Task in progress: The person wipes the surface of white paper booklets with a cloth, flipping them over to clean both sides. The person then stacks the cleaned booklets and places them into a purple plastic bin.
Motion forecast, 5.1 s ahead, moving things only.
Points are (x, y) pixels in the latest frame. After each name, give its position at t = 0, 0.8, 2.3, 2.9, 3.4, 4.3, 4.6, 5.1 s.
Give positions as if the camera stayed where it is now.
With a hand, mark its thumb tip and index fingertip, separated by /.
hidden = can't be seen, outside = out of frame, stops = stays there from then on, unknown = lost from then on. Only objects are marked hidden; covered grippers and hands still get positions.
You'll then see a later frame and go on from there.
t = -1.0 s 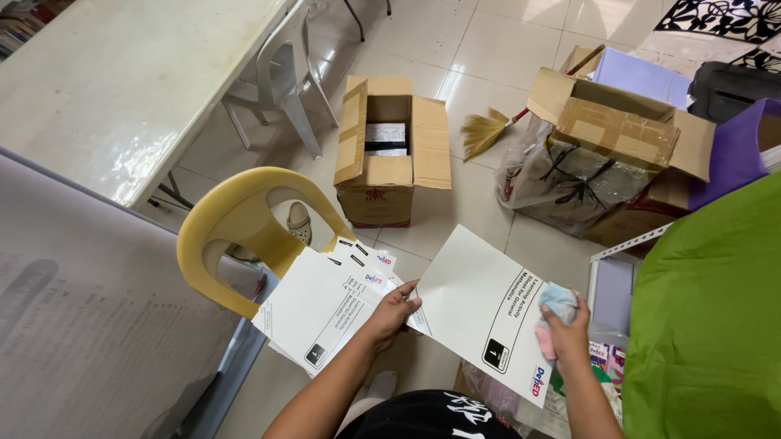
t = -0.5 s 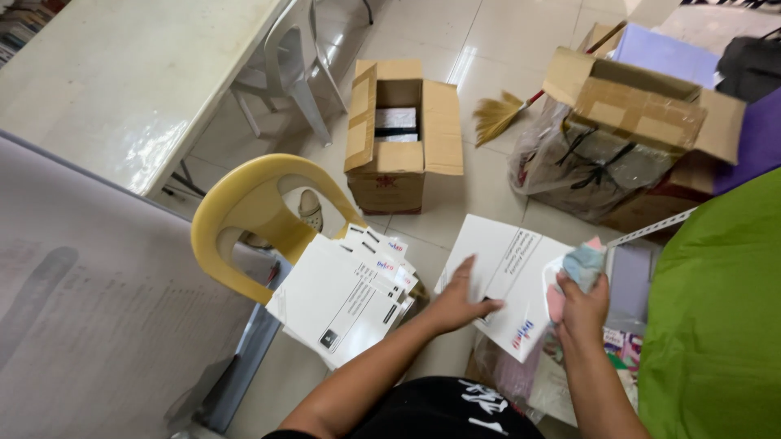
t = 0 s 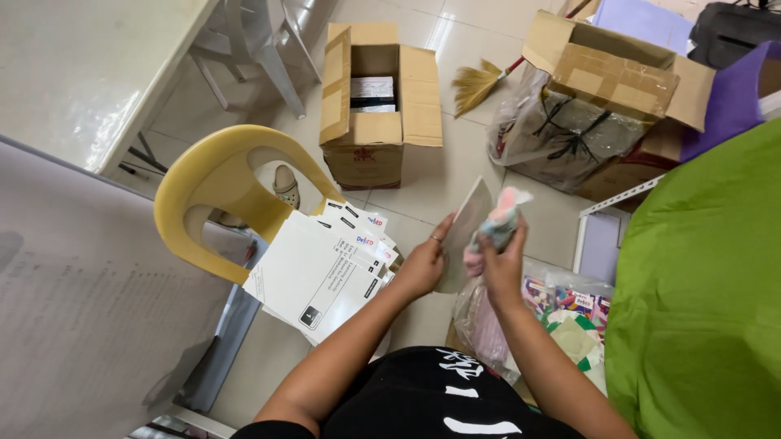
white paper booklet: (464, 234) (469, 233) (474, 275) (491, 272) (469, 265) (480, 267) (471, 264) (473, 244)
pink and blue cloth: (498, 224) (469, 251) (587, 254) (505, 244) (512, 253) (447, 267) (523, 245) (511, 235)
left hand: (440, 256)/(453, 214) (408, 237)/(405, 204) (413, 256)/(416, 226) (423, 258)/(426, 234) (408, 254)/(408, 231) (418, 255)/(420, 231) (412, 253)/(416, 230) (410, 235)/(412, 211)
right hand: (487, 230)/(509, 214) (453, 279)/(453, 245) (573, 268)/(589, 257) (472, 252)/(508, 216) (475, 269)/(493, 236) (420, 297)/(423, 258) (487, 261)/(507, 230) (473, 252)/(486, 219)

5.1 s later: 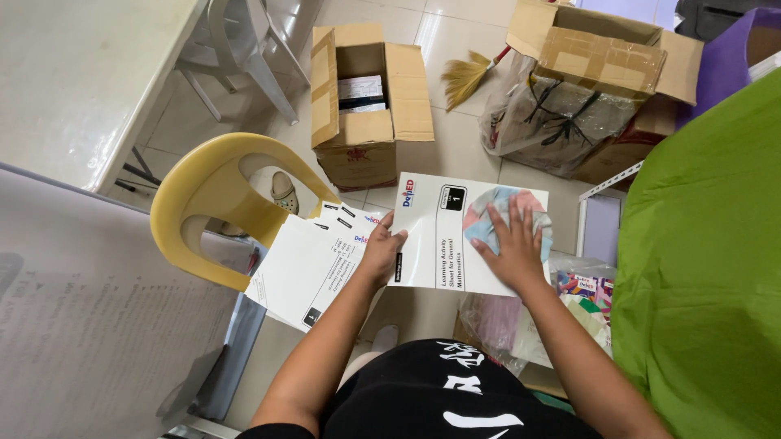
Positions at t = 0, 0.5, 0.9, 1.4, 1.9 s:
white paper booklet: (470, 235) (427, 228) (497, 222) (513, 220) (491, 240)
pink and blue cloth: (506, 223) (467, 242) (557, 240) (508, 259) (479, 254)
left hand: (407, 233)/(407, 209) (397, 214)/(393, 209) (432, 257)/(428, 237) (464, 260)/(455, 219) (447, 284)/(441, 245)
right hand: (470, 244)/(481, 210) (478, 258)/(458, 240) (528, 239)/(534, 224) (491, 274)/(498, 247) (462, 284)/(465, 246)

